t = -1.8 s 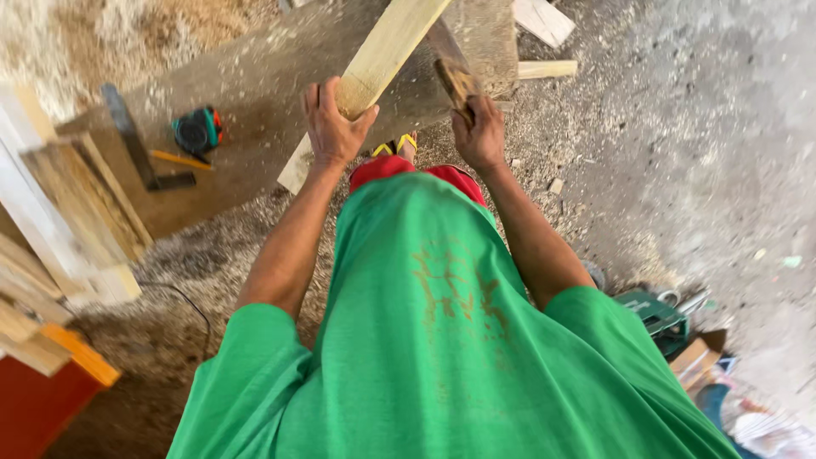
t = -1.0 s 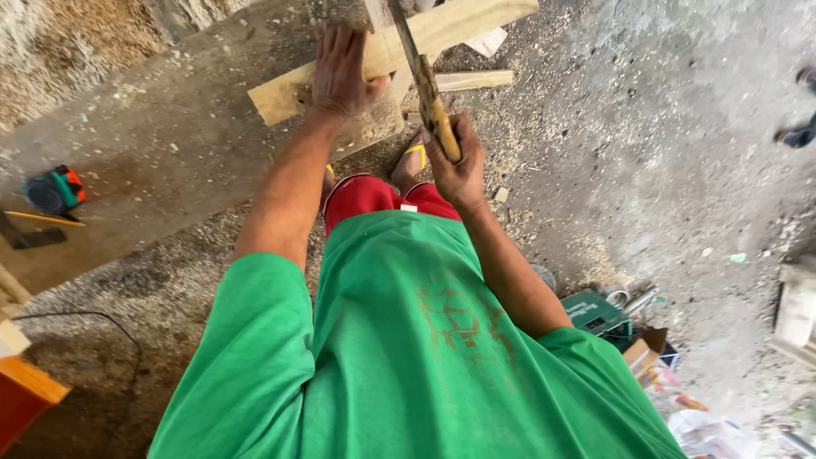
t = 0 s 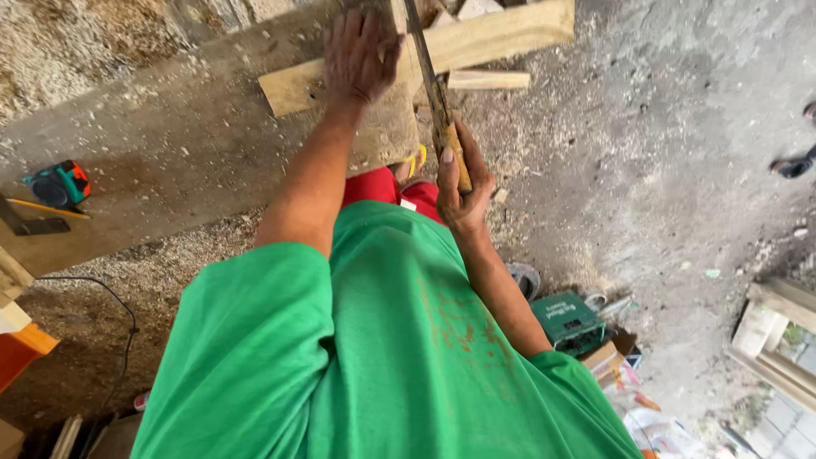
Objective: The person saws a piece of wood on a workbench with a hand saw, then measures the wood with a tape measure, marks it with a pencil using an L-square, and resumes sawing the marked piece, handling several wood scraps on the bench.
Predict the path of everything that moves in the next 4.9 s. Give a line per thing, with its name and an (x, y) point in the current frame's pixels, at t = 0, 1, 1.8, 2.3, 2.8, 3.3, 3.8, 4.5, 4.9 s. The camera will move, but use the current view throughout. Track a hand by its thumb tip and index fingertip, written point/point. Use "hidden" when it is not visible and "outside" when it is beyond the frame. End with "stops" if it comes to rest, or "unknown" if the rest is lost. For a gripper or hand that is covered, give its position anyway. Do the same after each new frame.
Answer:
hand saw with wooden handle: (433, 92) (435, 122) (423, 70) (425, 65) (425, 73) (430, 111) (438, 145) (425, 84) (445, 169)
left hand: (404, 30)/(379, 22) (403, 36)/(381, 43) (403, 31)/(382, 34) stops
right hand: (452, 151)/(460, 119) (458, 204)/(467, 172) (425, 120)/(439, 91) (431, 131)/(446, 92) (434, 138)/(447, 103) (444, 182)/(457, 147) (453, 222)/(466, 189) (436, 138)/(449, 102) (463, 264)/(477, 226)

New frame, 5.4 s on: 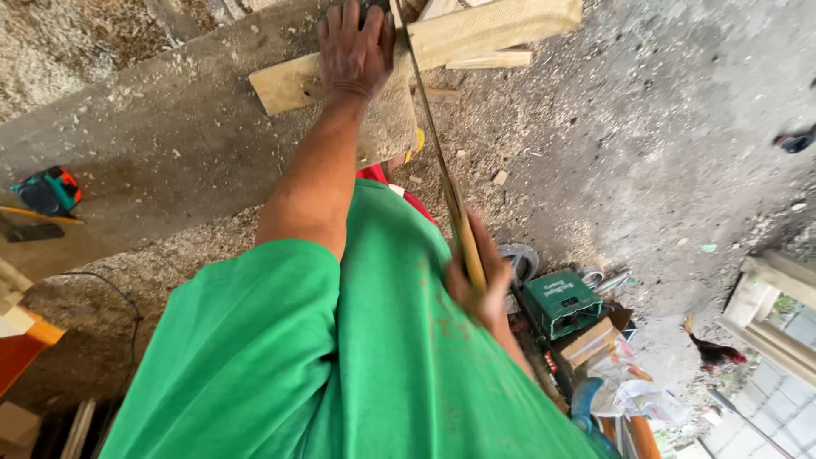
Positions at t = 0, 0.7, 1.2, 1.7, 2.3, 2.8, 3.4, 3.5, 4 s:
hand saw with wooden handle: (442, 163) (437, 143) (442, 158) (440, 153) (439, 151) (441, 163) (441, 160) (417, 80) (432, 124)
left hand: (389, 17)/(378, 14) (388, 18)/(377, 23) (387, 19)/(377, 23) (389, 20)/(378, 24) (387, 24)/(377, 28) (387, 24)/(376, 32) (386, 21)/(377, 21) (387, 27)/(376, 30) (385, 25)/(377, 30)
right hand: (461, 250)/(477, 211) (449, 221)/(465, 180) (461, 257)/(476, 213) (458, 247)/(473, 205) (460, 252)/(477, 209) (459, 263)/(476, 220) (454, 250)/(472, 206) (425, 151)/(442, 105) (448, 210)/(465, 170)

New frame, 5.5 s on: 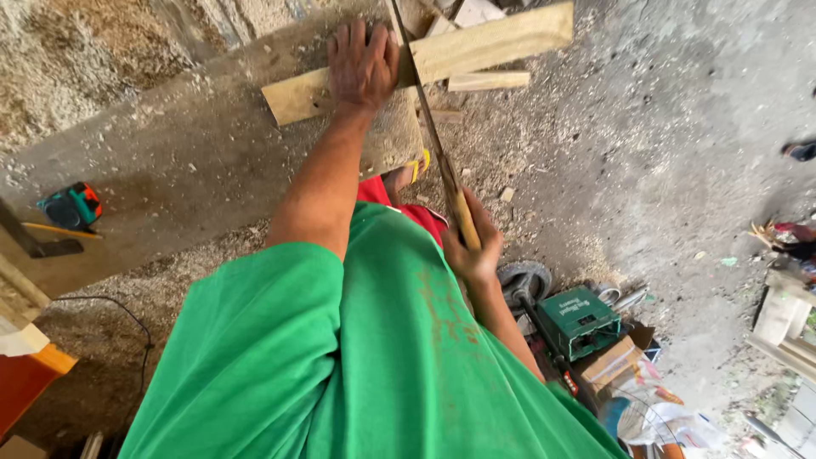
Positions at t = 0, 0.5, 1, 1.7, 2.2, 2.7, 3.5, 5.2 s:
hand saw with wooden handle: (435, 140) (427, 131) (324, 110) (305, 107) (301, 87) (355, 132) (326, 88) (395, 85)
long pale wooden board: (425, 60) (420, 55) (299, 30) (260, 46) (295, 18) outside outside hidden
left hand: (391, 32)/(381, 33) (394, 90)/(385, 39) (292, 62)/(253, 9) outside/(335, 6) (341, 2)/outside outside outside unknown
right hand: (452, 219)/(464, 186) (435, 180)/(445, 142) (363, 154)/(355, 112) (341, 141)/(333, 101) (342, 120)/(334, 82) (417, 192)/(414, 159) (377, 134)/(369, 101) (430, 172)/(440, 146)

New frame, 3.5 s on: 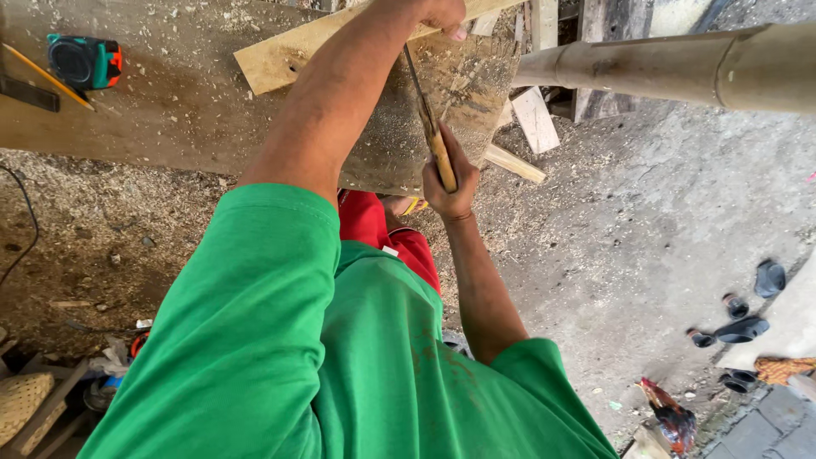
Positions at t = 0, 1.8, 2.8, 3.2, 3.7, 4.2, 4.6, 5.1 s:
hand saw with wooden handle: (423, 105) (490, 138) (453, 114) stops
long pale wooden board: (474, 8) hidden (408, 95) (394, 112) stops
short wood piece with a knot: hidden (309, 53) (302, 78) (87, 95) outside outside stops
yellow pencil: (48, 77) (48, 77) (48, 77) (48, 77) (27, 54) (42, 42) (60, 64) (175, 89)
right hand: (434, 165)/(446, 135) (466, 224)/(491, 206) (358, 141)/(358, 111) (251, 146)/(241, 121) (53, 89)/(39, 63) (29, 55)/(26, 25) (29, 46)/outside (167, 84)/(175, 70)

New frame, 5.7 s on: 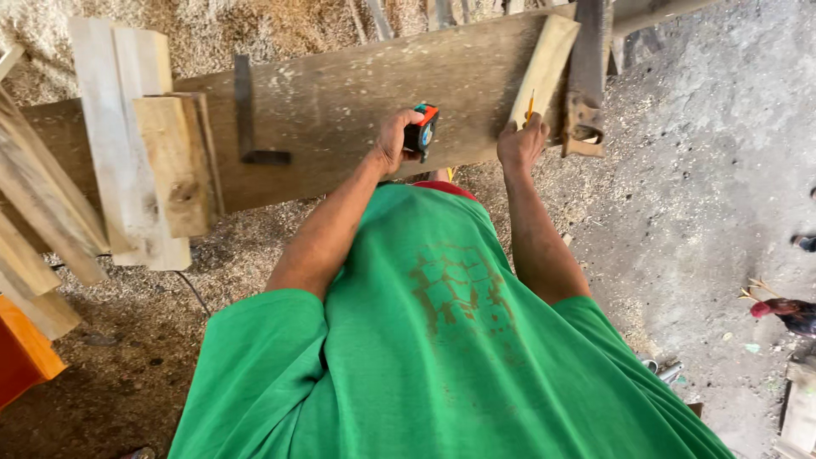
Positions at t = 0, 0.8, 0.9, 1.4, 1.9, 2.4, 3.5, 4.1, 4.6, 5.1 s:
long pale wooden board: (542, 73) (478, 111) (473, 113) (468, 108) (474, 108) (474, 108) (474, 108) (474, 108) (474, 108) (467, 112)
teal and orange tape measure: (421, 129) (432, 128) (424, 129) (417, 128) (476, 125) (471, 124) (389, 91) stops
yellow pencil: (529, 108) (536, 103) (537, 103) (541, 100) (510, 120) (509, 120) (554, 105) (533, 127) (488, 126) (489, 125)
left hand: (427, 108)/(434, 111) (427, 105)/(439, 113) (418, 106)/(430, 113) (419, 104)/(423, 112) (487, 133)/(477, 128) (483, 132)/(467, 124) (403, 101)/(376, 78) (402, 101)/(376, 82) (398, 99)/(374, 81) (406, 99)/(375, 76)
right hand: (510, 116)/(533, 109) (508, 101)/(477, 113) (510, 89)/(476, 110) (523, 99)/(524, 105) (489, 122)/(484, 124) (480, 135)/(485, 132) (526, 89)/(529, 90) (516, 117)/(521, 110) (488, 125)/(498, 99) (482, 104)/(465, 119)

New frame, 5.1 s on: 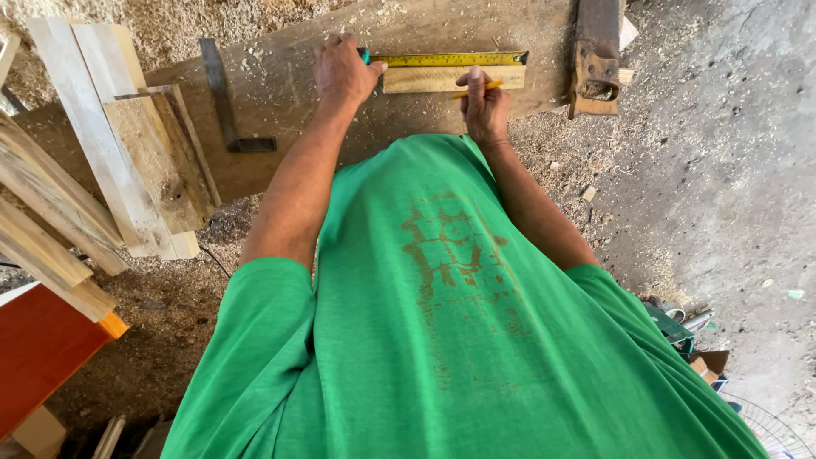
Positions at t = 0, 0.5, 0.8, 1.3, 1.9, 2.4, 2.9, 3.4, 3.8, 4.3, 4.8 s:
long pale wooden board: (453, 78) (445, 74) (441, 76) (437, 78) (435, 78) (433, 78) (434, 77) (436, 77) (437, 76) (438, 74) (441, 70)
teal and orange tape measure: (363, 56) (355, 58) (351, 62) (335, 66) (336, 65) (337, 65) (339, 64) (349, 63) (356, 62) stops
yellow pencil: (482, 87) (413, 90) (408, 97) (393, 100) (378, 102) (393, 104) (399, 104) stops
left hand: (389, 64)/(353, 41) (378, 65)/(345, 38) (374, 70)/(340, 45) (358, 72)/(325, 48) (357, 71)/(326, 48) (357, 71)/(326, 48) (361, 70)/(328, 43) (369, 69)/(338, 46) (379, 68)/(343, 46) stops
right hand: (472, 64)/(455, 81) (401, 82)/(397, 64) (397, 94)/(392, 73) (386, 102)/(381, 84) (372, 104)/(368, 86) (381, 97)/(374, 74) (389, 98)/(381, 73) stops

